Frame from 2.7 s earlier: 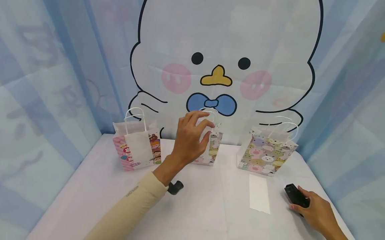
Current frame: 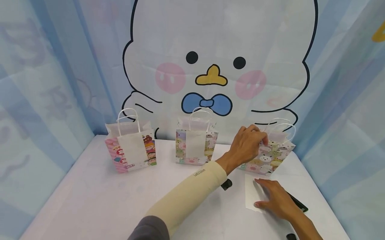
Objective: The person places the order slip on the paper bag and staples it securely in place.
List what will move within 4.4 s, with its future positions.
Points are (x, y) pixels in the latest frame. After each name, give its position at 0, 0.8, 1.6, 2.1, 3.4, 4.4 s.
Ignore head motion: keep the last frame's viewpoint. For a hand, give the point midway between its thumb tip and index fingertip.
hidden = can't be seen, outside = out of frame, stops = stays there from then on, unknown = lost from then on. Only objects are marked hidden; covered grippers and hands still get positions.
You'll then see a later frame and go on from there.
white paper order slip: (253, 193) (256, 192) (265, 177) (269, 164) (267, 160) (266, 158)
right hand: (255, 191) (259, 185) (268, 174) (275, 160) stops

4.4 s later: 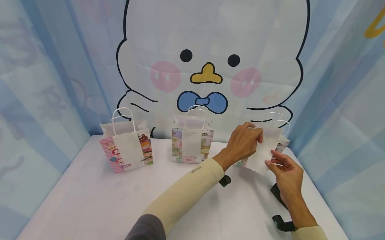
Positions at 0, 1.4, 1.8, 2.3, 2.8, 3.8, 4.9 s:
black stapler: (279, 195) (283, 197) (281, 196) (282, 177) (285, 158) (275, 131) (267, 134)
right hand: (269, 155) (277, 193) (277, 194) (278, 176) (281, 156) (272, 132) (266, 136)

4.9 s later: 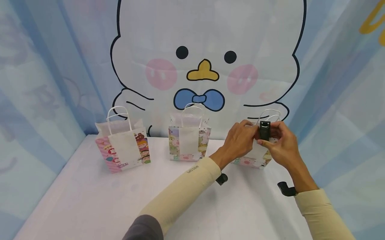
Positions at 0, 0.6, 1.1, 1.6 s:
black stapler: (265, 131) (287, 139) (285, 164) (283, 181)
right hand: (263, 133) (283, 140) (282, 163) (278, 181)

